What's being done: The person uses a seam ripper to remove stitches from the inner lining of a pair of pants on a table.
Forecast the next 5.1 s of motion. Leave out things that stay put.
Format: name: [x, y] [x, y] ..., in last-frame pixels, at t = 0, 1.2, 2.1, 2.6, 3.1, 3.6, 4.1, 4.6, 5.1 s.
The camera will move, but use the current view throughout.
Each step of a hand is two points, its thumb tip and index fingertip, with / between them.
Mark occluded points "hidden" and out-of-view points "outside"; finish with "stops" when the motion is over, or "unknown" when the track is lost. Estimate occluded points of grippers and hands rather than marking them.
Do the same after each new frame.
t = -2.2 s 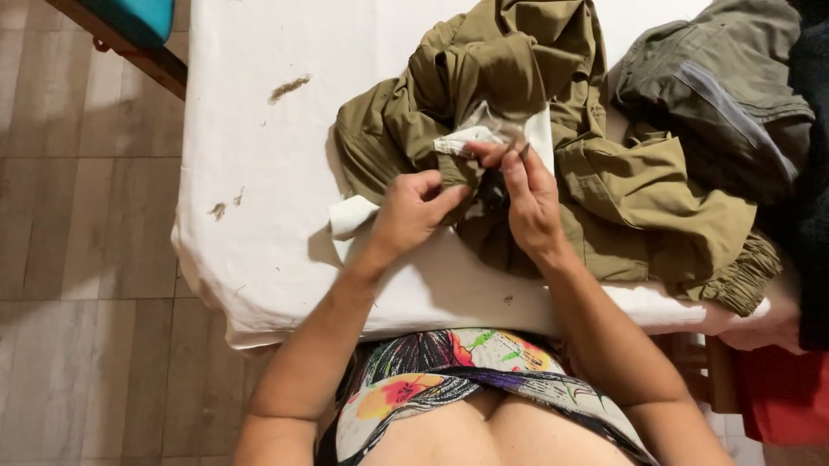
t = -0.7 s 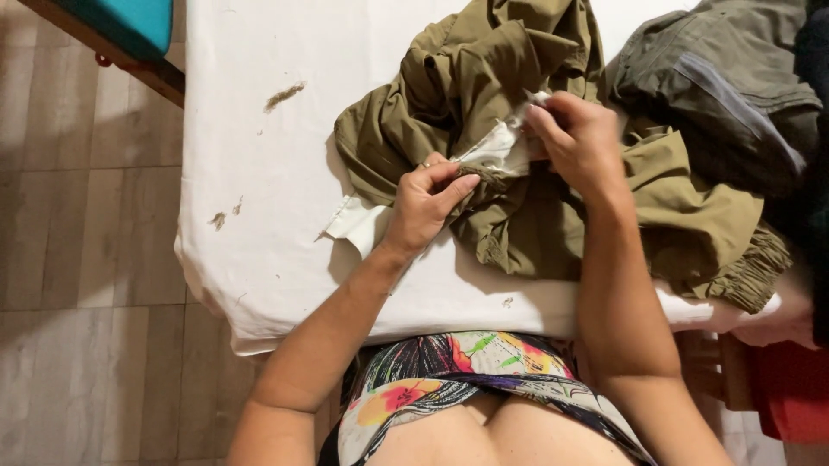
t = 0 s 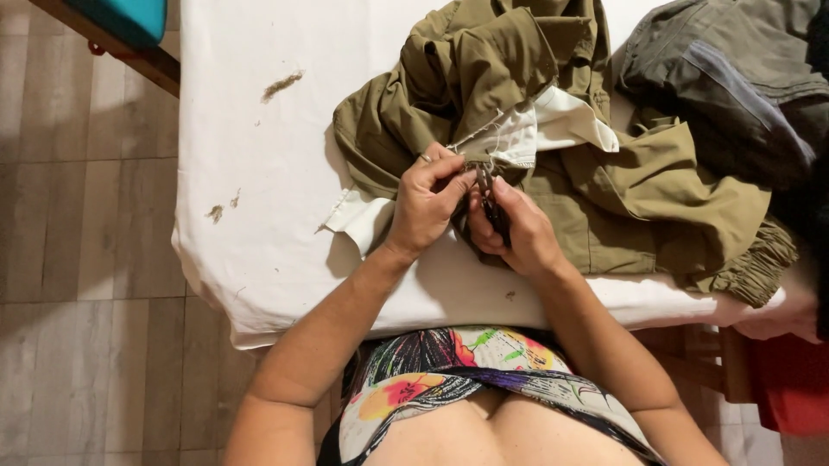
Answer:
small metal thread snips: [491, 202] [496, 195] [699, 124] [478, 184] [464, 191] [473, 181] [471, 181] [471, 180] [465, 194]
left hand: [477, 172]/[477, 164] [478, 174]/[485, 172] [470, 168]/[476, 160] [475, 171]/[476, 164] [474, 173]/[476, 163] [469, 171]/[476, 165] [467, 173]/[475, 164] [465, 176]/[476, 164] [476, 194]/[473, 191]
right hand: [502, 180]/[470, 204] [510, 174]/[478, 203] [702, 131]/[705, 132] [480, 193]/[476, 203] [468, 198]/[472, 210] [475, 186]/[477, 209] [473, 185]/[475, 208] [474, 185]/[476, 201] [460, 202]/[468, 198]

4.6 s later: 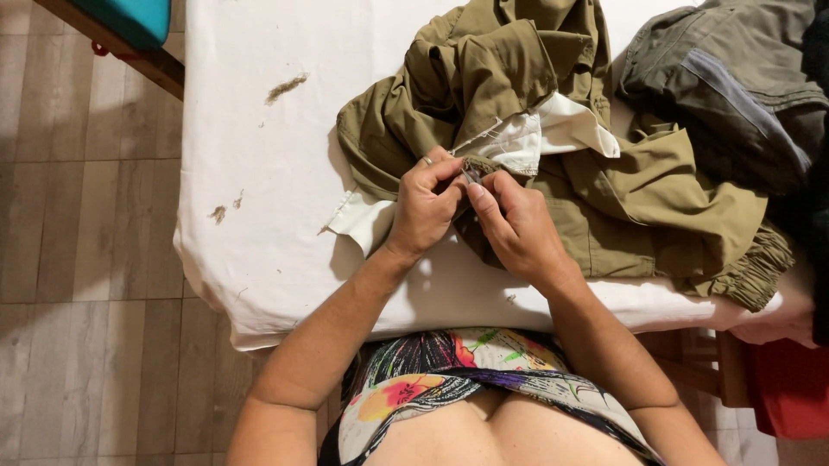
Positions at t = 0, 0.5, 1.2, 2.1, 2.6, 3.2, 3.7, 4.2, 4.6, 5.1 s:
small metal thread snips: [473, 181] [468, 194] hidden [517, 188] [514, 192] [527, 185] [518, 188] [496, 216] [475, 197] [474, 196]
left hand: [467, 177]/[478, 166] [478, 195]/[475, 192] [485, 176]/[484, 172] [463, 166]/[472, 169] [468, 175]/[468, 174] [434, 147]/[441, 156] [465, 170]/[466, 168] [454, 162]/[456, 163] stops
right hand: [477, 186]/[478, 202] [462, 203]/[470, 199] [512, 187]/[486, 193] [502, 184]/[495, 188] [491, 185]/[492, 185] [502, 179]/[504, 189] [493, 182]/[494, 188] [512, 193]/[470, 216] [485, 185]/[464, 204] [481, 184]/[468, 200]

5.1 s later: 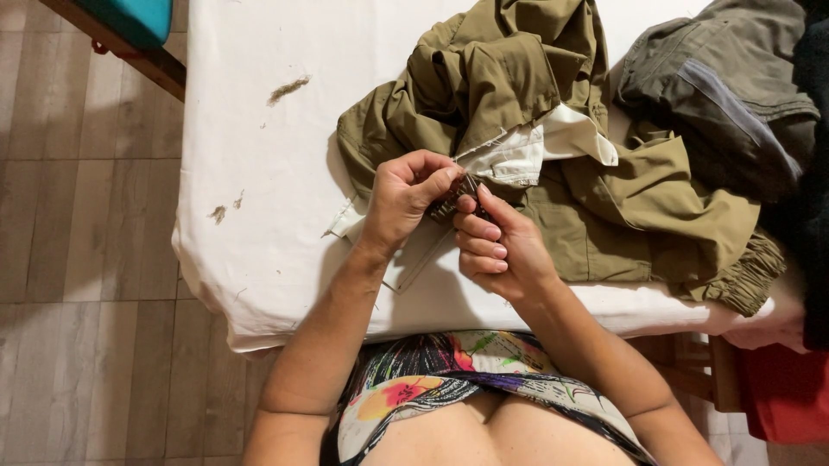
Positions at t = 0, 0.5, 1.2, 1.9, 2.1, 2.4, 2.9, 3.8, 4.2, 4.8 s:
small metal thread snips: [475, 198] [473, 196] [489, 225] [473, 212] [468, 206] [466, 203] stops
left hand: [458, 168]/[459, 166] [459, 169]/[460, 166] [461, 176]/[458, 171] [453, 170]/[441, 159] [451, 167]/[440, 157] [453, 170]/[442, 158] [454, 172]/[443, 158] [454, 173]/[444, 159] [458, 174]/[448, 159] [451, 171]/[440, 158]
right hand: [482, 186]/[469, 202] [478, 187]/[467, 204] [498, 210]/[477, 231] [481, 196]/[461, 216] [478, 190]/[457, 211] [474, 189]/[455, 209] [470, 190]/[454, 209] stops

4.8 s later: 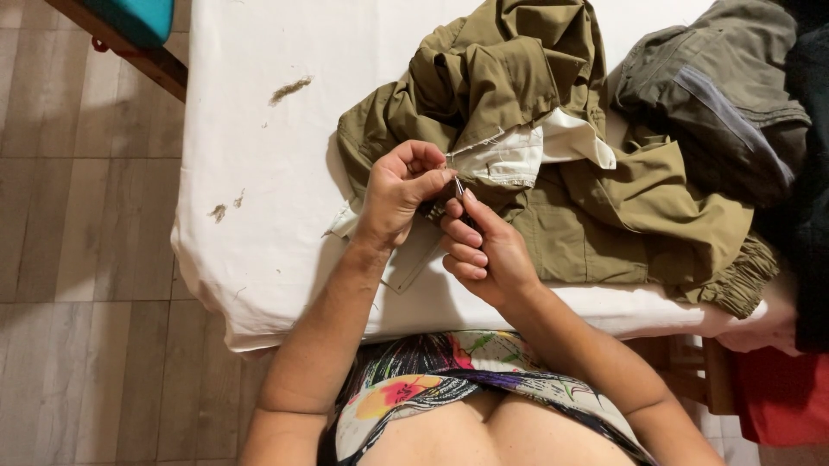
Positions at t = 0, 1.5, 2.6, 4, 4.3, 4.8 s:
small metal thread snips: [464, 202] [467, 242] [459, 265] [509, 234] [523, 226] [486, 98]
larger clump of olive thread scraps: [290, 89] [275, 88] hidden [272, 117] stops
left hand: [453, 172]/[442, 159] [270, 96]/[273, 91] [228, 191]/[233, 191] [331, 210]/[313, 193] [485, 221]/[457, 191] [513, 187]/[487, 210]
right hand: [466, 191]/[457, 208] [474, 235]/[461, 259] [462, 260]/[453, 284] [515, 227]/[495, 243] [537, 214]/[505, 228] [484, 96]/[461, 134]

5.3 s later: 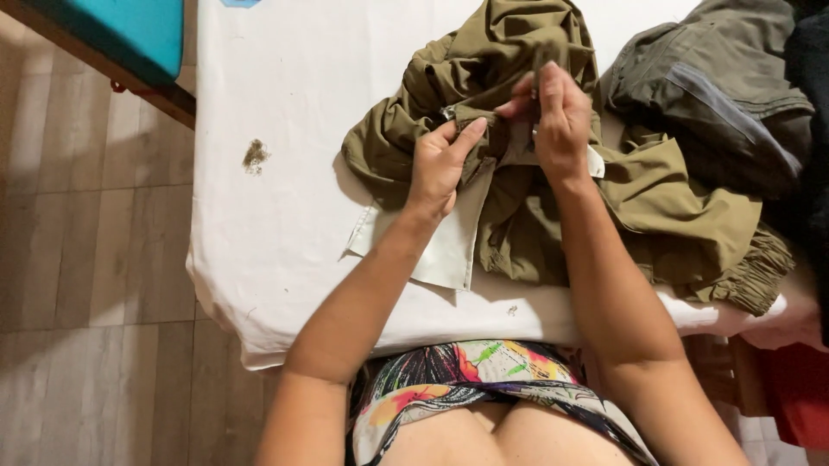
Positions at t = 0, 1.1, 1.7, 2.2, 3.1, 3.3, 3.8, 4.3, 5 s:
small metal thread snips: [536, 97] [487, 130] [486, 131] [487, 132] [488, 132] [490, 135] [490, 136] [487, 137] [521, 140]
left hand: [483, 123]/[487, 119] [469, 122]/[471, 118] [469, 127]/[470, 120] [476, 125]/[479, 119] stops
right hand: [549, 71]/[519, 88] [486, 131]/[495, 147] [482, 137]/[496, 150] [484, 133]/[495, 148] [484, 140]/[494, 133] [485, 145]/[495, 134] [486, 147]/[494, 132] [484, 152]/[493, 136] [496, 141]/[505, 126]

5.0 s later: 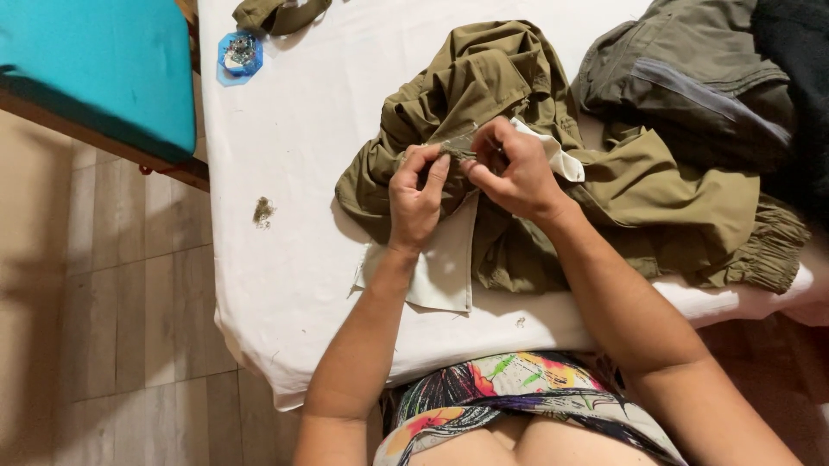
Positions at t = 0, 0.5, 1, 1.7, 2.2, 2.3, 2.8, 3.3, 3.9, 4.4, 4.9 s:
olive green pants with white pocket lining: [522, 173] [521, 174] [522, 174] [518, 177] [514, 171] [512, 170] [502, 168] [505, 184] [496, 184] stops
small metal thread snips: [492, 159] [502, 151] [523, 136] [556, 120] [470, 171] [471, 163] hidden hidden [443, 166] [468, 140] hidden
left hand: [444, 155]/[451, 152] [459, 162]/[464, 157] [451, 158]/[453, 153] [410, 146]/[418, 135] [325, 126]/[331, 116] [303, 124]/[307, 113] [338, 162]/[341, 161] [399, 172]/[398, 162] [406, 174]/[397, 162] [388, 164]/[392, 163] [391, 168]/[391, 167]
right hand: [469, 164]/[474, 149] [468, 154]/[468, 141] [491, 127]/[489, 135] [519, 108]/[516, 105] [442, 186]/[462, 110] [449, 172]/[473, 98] outside [522, 107]/[490, 109] [417, 168]/[414, 153] [439, 140]/[432, 146] [439, 184]/[451, 176]

